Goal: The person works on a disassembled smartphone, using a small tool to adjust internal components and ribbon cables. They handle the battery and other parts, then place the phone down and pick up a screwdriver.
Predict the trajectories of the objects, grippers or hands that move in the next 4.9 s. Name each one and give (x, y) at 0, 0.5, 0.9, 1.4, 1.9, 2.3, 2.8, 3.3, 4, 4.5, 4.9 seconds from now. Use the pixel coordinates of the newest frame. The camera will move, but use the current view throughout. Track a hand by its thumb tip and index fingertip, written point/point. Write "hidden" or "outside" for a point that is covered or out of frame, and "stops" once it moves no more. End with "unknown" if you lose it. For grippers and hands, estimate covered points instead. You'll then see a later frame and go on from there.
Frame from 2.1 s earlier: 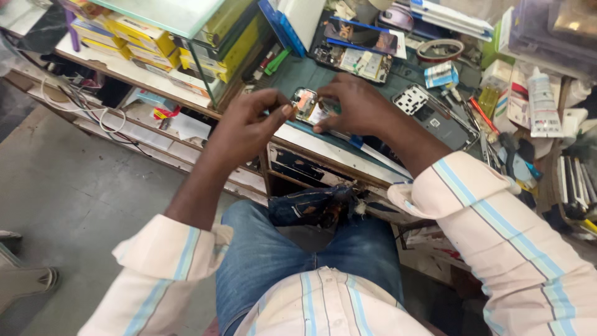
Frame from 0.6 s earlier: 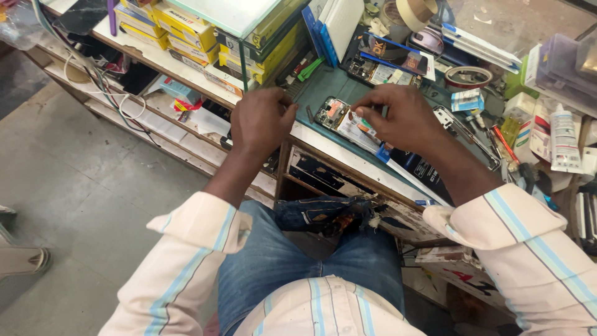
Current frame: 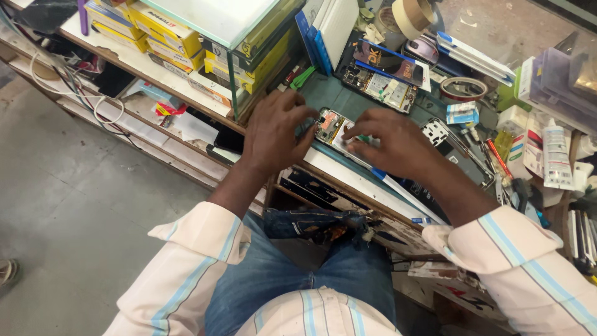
opened smartphone body with battery: (343, 136) (321, 117) (319, 122) (318, 127) (317, 128) (316, 127) (315, 122) (315, 124) (315, 126) (310, 121) (310, 121)
left hand: (312, 127)/(312, 118) (311, 130)/(306, 120) (313, 133)/(306, 124) (314, 134)/(307, 124) (312, 133)/(304, 124) stops
right hand: (348, 152)/(347, 141) (341, 150)/(334, 137) (345, 155)/(339, 141) (337, 146)/(345, 134) (339, 148)/(335, 136) stops

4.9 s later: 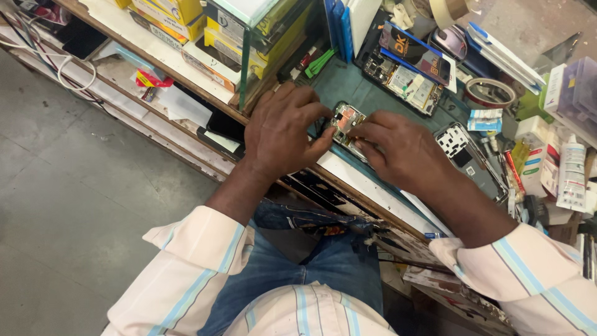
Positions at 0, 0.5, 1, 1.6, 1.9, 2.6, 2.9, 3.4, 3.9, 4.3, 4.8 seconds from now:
opened smartphone body with battery: (354, 128) (357, 131) (356, 131) (355, 130) (354, 128) (362, 138) (367, 141) (364, 139) (357, 132) (355, 130) (351, 127)
right hand: (360, 147)/(355, 132) (362, 147)/(356, 134) (362, 147)/(355, 135) (362, 146)/(355, 136) (361, 149)/(353, 136) (368, 140)/(362, 126) (377, 132)/(368, 124) (369, 137)/(362, 127) (359, 144)/(351, 131) (359, 145)/(352, 132) (356, 148)/(349, 135)

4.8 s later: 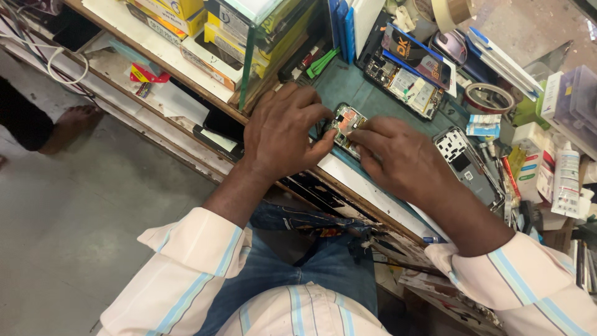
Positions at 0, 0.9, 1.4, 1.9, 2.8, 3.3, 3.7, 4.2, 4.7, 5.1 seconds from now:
opened smartphone body with battery: (354, 131) (355, 133) (355, 133) (354, 132) (355, 134) (353, 130) (357, 133) (363, 142) (359, 145) (352, 136)
right hand: (358, 152)/(352, 138) (362, 146)/(353, 135) (360, 150)/(352, 138) (361, 153)/(353, 142) (361, 150)/(352, 138) (365, 155)/(352, 138) (363, 149)/(355, 135) (374, 136)/(363, 124) (375, 132)/(365, 122) (362, 147)/(353, 134)

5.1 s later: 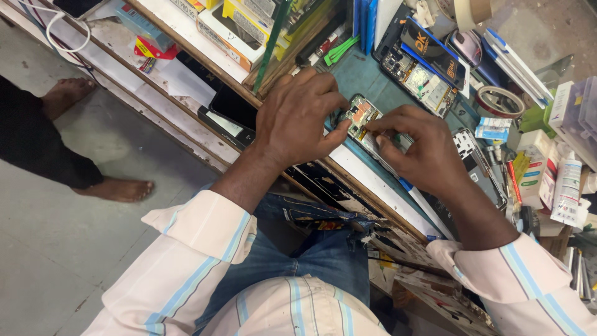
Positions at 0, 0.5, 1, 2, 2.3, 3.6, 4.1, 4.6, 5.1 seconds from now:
opened smartphone body with battery: (372, 129) (371, 127) (367, 120) (369, 124) (369, 123) (367, 119) (368, 117) (374, 123) (385, 131)
right hand: (380, 141)/(372, 127) (378, 139)/(368, 125) (373, 146)/(367, 128) (376, 146)/(367, 130) (377, 144)/(367, 130) (376, 157)/(367, 130) (376, 156)/(367, 130) (379, 140)/(373, 127) (385, 146)/(384, 127)

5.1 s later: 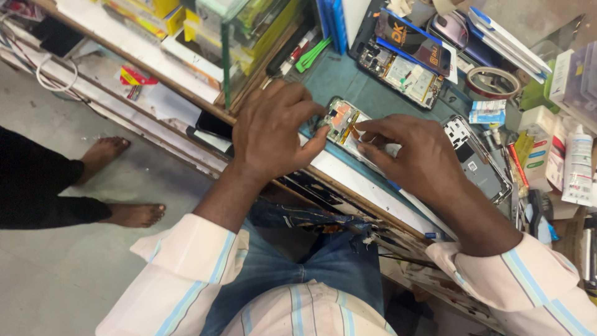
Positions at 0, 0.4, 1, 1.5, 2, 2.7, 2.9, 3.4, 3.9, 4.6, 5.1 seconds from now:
opened smartphone body with battery: (359, 134) (441, 111) (441, 143) (431, 157) (473, 183) (377, 318) outside outside outside outside outside
replacement phone screen with orange ribbon cable: (417, 205) (417, 205) (432, 195) (442, 191) (467, 186) (425, 173) (434, 189) (445, 200) stops
small orange flex connector piece: hidden hidden hidden hidden hidden (301, 110) (301, 110) (301, 110) (340, 160) (402, 240) (398, 234)
left hand: (324, 127)/(318, 116) (333, 124)/(334, 105) (338, 143)/(344, 87) (332, 148)/(347, 94) (367, 152)/(359, 88) (259, 240)/(265, 186) (271, 262)/(292, 218) (268, 251)/(304, 225) (236, 242)/(278, 221) (312, 56)/(300, 56) (286, 71)/(263, 53)
right hand: (362, 149)/(359, 129) (427, 206)/(434, 164) (434, 219)/(447, 178) (437, 221)/(455, 180) (455, 205)/(469, 170) (394, 190)/(419, 151) (393, 211)/(422, 175) (356, 202)/(355, 189) (306, 118)/(311, 115) (414, 246)/(423, 244) (409, 245)/(416, 245)

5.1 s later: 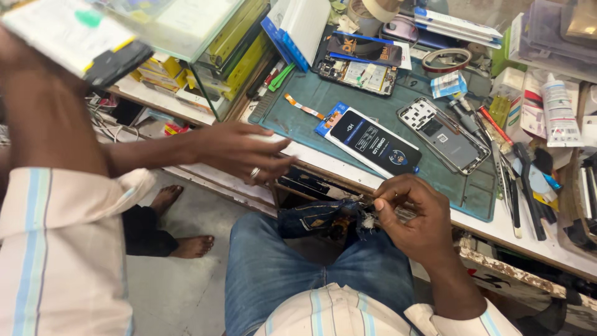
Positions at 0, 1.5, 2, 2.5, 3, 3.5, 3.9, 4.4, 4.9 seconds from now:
opened smartphone body with battery: (75, 33) (170, 31) (170, 31) (170, 31) (170, 31) (170, 31) (170, 31) hidden hidden
replacement phone screen with orange ribbon cable: (373, 143) (373, 143) (373, 143) (373, 143) (358, 147) (376, 151) (379, 150) (381, 152) (376, 150)
small orange flex connector piece: (369, 196) hidden (298, 170) (273, 164) (283, 156) (331, 135) (345, 137) (350, 131) (343, 130)
right hand: (377, 201)/(383, 200) (334, 173)/(336, 165) (296, 176)/(298, 166) (292, 134)/(291, 125) (307, 107)/(308, 104) (361, 131)/(354, 120) (362, 129)/(356, 123) (360, 136)/(358, 124) (362, 130)/(353, 123)

